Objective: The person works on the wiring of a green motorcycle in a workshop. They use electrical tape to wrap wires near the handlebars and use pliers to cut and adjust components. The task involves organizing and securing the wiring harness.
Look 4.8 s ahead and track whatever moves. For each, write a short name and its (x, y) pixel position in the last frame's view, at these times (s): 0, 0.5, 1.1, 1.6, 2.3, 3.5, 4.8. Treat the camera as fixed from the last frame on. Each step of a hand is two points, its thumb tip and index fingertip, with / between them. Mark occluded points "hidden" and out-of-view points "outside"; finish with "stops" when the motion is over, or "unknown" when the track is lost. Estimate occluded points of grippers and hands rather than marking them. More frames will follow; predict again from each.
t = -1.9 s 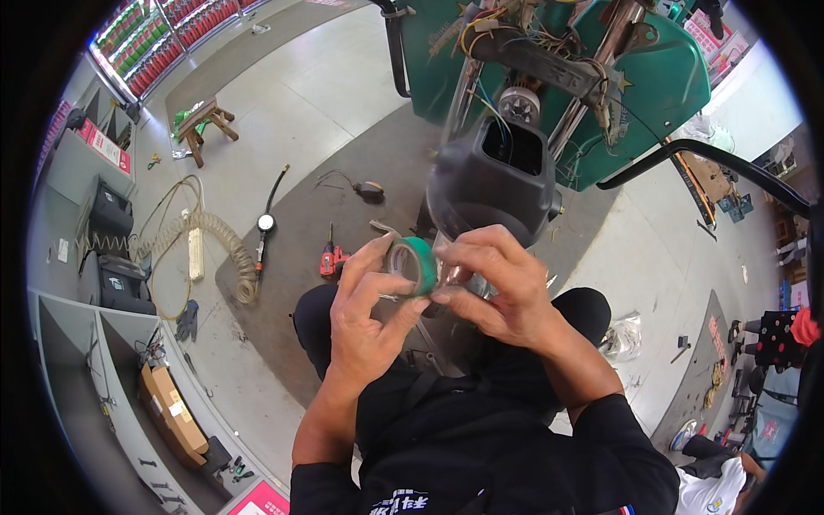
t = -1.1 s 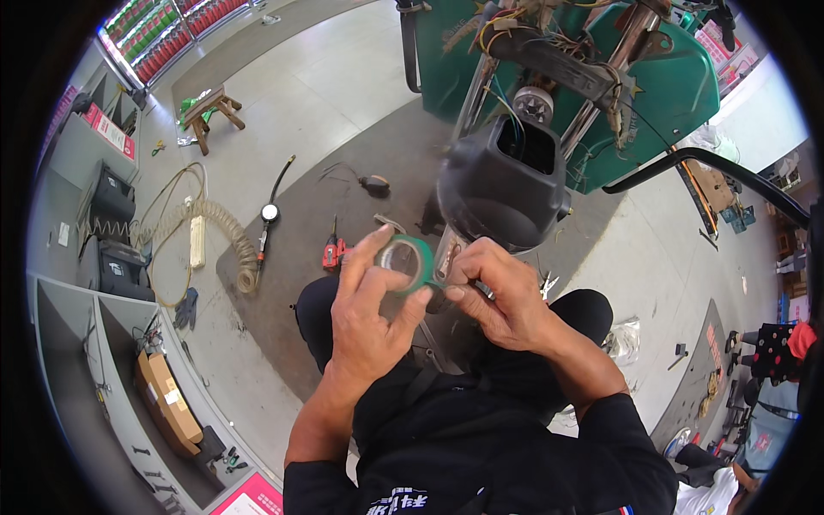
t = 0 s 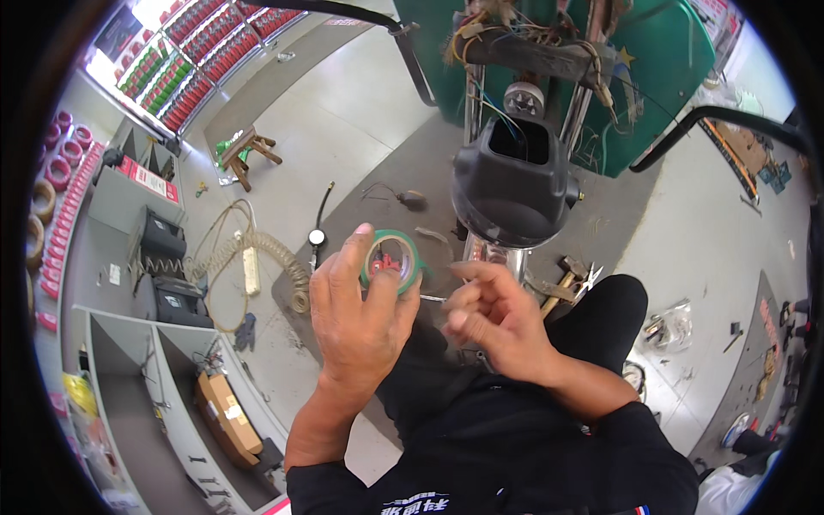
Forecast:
roll of green electrical tape: (390, 263) (417, 264) (434, 270) (500, 384) hidden hidden hidden
short strip of green tape: hidden hidden hidden hidden (503, 259) (567, 260) (601, 81)
left hand: (401, 278)/(389, 273) (430, 283)/(421, 272) (439, 300)/(437, 281) (481, 428)/(484, 400) (379, 381)/(374, 383) (552, 279)/(542, 274) (550, 36)/(545, 30)
right hand: (455, 319)/(453, 270) (449, 306)/(451, 245) (468, 294)/(475, 277) (537, 263)/(544, 250) (539, 266)/(499, 260) (584, 282)/(571, 250) (602, 86)/(601, 78)

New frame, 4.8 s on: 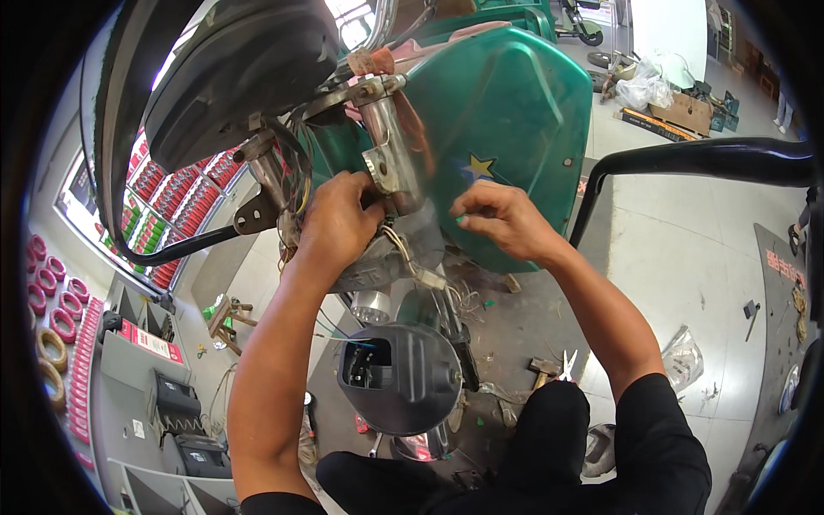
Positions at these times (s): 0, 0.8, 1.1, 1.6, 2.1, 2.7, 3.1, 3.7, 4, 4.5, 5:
left hand: (381, 205)/(377, 196) (383, 198)/(377, 184) (384, 202)/(379, 186) (384, 198)/(378, 183) (381, 195)/(385, 181) (378, 189)/(377, 181) (379, 190)/(377, 183) (380, 186)/(374, 180) (382, 187)/(375, 180) (386, 192)/(375, 182) (386, 196)/(380, 182)
right hand: (464, 225)/(460, 214) (423, 199)/(407, 195) (419, 190)/(402, 185) (419, 186)/(401, 178) (424, 179)/(416, 174) (415, 164)/(412, 160) (406, 154)/(406, 155) (405, 153)/(403, 154) (404, 160)/(402, 151) (399, 164)/(397, 155) (387, 158)/(387, 150)

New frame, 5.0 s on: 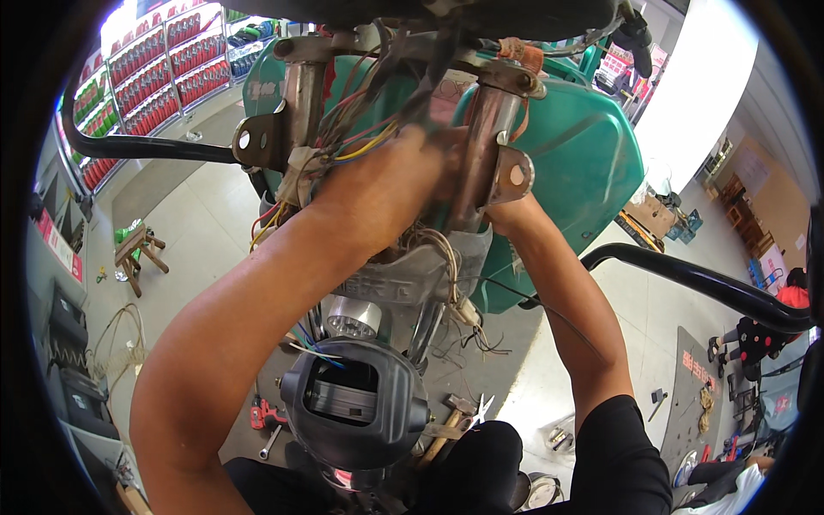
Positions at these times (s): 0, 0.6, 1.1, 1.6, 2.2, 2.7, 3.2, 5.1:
left hand: (413, 193)/(415, 175) (419, 184)/(429, 172) (424, 182)/(429, 165) (422, 181)/(424, 170) (426, 194)/(427, 186) (437, 183)/(434, 179) (423, 190)/(428, 182) (419, 199)/(423, 193)
right hand: (443, 153)/(435, 143) (448, 148)/(437, 146) (455, 187)/(454, 159) (457, 187)/(460, 163) (466, 191)/(462, 178) (452, 195)/(455, 181) (459, 186)/(454, 184) (438, 202)/(448, 188)

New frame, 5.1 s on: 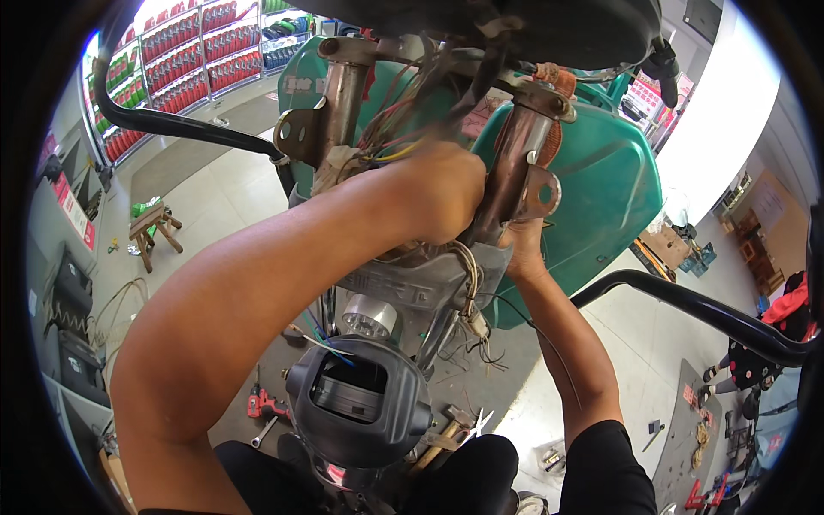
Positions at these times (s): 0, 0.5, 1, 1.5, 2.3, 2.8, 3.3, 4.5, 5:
left hand: (445, 208)/(448, 203) (455, 203)/(447, 204) (440, 200)/(449, 193) (454, 200)/(452, 187) (444, 193)/(462, 180) (444, 199)/(456, 190) (440, 213)/(449, 210) (444, 207)/(444, 196) (453, 204)/(450, 197)
right hand: (462, 213)/(473, 200) (470, 211)/(474, 196) (478, 211)/(475, 205) (483, 198)/(479, 195) (482, 176)/(468, 170) (477, 189)/(468, 181) (464, 214)/(468, 200) (473, 211)/(465, 204) (477, 207)/(469, 168)

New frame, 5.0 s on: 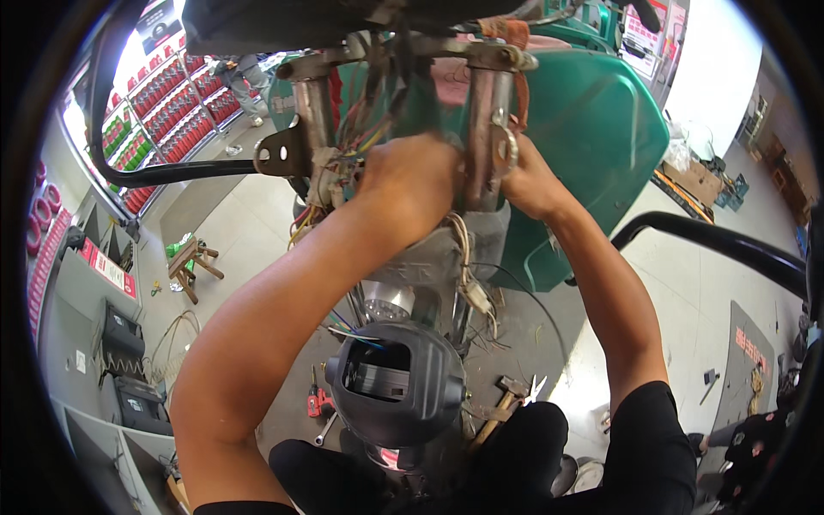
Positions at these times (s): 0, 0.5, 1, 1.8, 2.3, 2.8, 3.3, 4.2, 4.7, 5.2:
bundle of multicolored wires: (348, 167) (344, 165) (356, 230) (307, 147) (364, 221) (393, 214) stops
left hand: (449, 179)/(446, 173) (449, 181)/(440, 168) (440, 177)/(427, 156) (406, 168)/(415, 160) (412, 175)/(416, 158) (259, 370)/(260, 359) (272, 367)/(278, 364) (270, 371)/(277, 372) (279, 371)/(285, 370) (284, 368)/(290, 366)
right hand: (474, 177)/(458, 140) (522, 189)/(524, 181) (501, 290)/(504, 287) (491, 292)/(493, 289) (489, 290)/(490, 292) (514, 239)/(512, 246) (486, 191)/(486, 187) (559, 195)/(550, 191) (498, 228)/(493, 207) (504, 183)/(499, 181)

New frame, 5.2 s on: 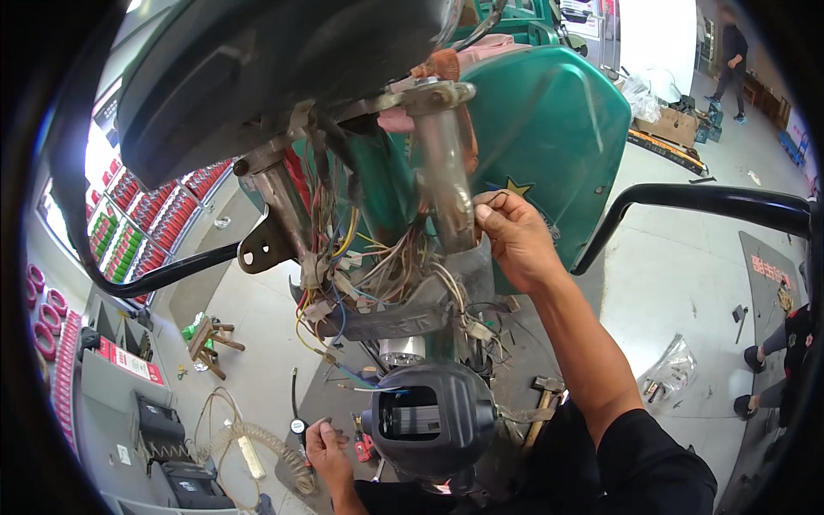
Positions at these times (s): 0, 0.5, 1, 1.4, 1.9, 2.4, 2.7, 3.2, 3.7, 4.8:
bundle of multicolored wires: (389, 268) (389, 268) (389, 268) (394, 243) (379, 243) (379, 254) (370, 264) (380, 274) (374, 277) (349, 271)
left hand: (323, 425)/(329, 422) (322, 422)/(328, 419) (385, 368)/(376, 345) (408, 245)/(399, 227) (386, 251)/(379, 246) (370, 285)/(363, 277) (371, 305)/(363, 296) (394, 336)/(402, 334) (400, 334)/(405, 336) (434, 271)/(428, 256)
right hand: (480, 205)/(476, 204) (468, 207)/(456, 207) (443, 215)/(422, 195) (438, 197)/(407, 200) (473, 178)/(427, 193) (516, 236)/(505, 234) (531, 248)/(523, 243) (550, 292)/(547, 280) (515, 363)/(527, 341) (467, 247)/(457, 249)

